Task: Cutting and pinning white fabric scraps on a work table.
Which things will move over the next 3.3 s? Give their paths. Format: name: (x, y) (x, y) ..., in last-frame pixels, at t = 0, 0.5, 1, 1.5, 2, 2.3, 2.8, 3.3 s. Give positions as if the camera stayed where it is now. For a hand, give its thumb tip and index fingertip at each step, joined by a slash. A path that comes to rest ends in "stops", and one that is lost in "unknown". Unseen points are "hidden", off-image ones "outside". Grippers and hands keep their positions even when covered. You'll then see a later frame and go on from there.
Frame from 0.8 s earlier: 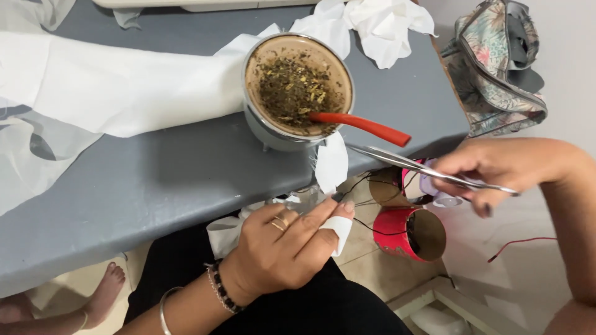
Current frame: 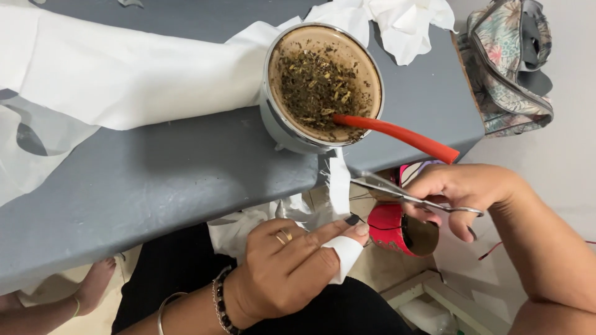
metal scissors: (410, 197) (372, 190) (370, 188) (463, 122) (464, 112) (466, 100) stops
mate cup with red straw: (320, 89) (320, 89) (320, 89) (320, 89) (320, 89) (321, 123) (315, 308) (328, 297)
small white fabric scrap: (343, 254) (312, 236) (300, 230) (274, 282) (244, 262) (236, 253) hidden hidden
left hand: (351, 262)/(359, 236) (315, 234)/(304, 245) (310, 224)/(298, 235) (266, 290)/(271, 283) (273, 243)/(250, 247) (269, 236)/(244, 241) (255, 234)/(245, 237) (258, 237)/(261, 236)
right hand: (468, 239)/(431, 219) (404, 238)/(400, 208) (393, 233)/(401, 207) (484, 165)/(473, 140) (367, 165)/outside (327, 199)/(359, 56) outside/(392, 261) (416, 254)/(391, 255)

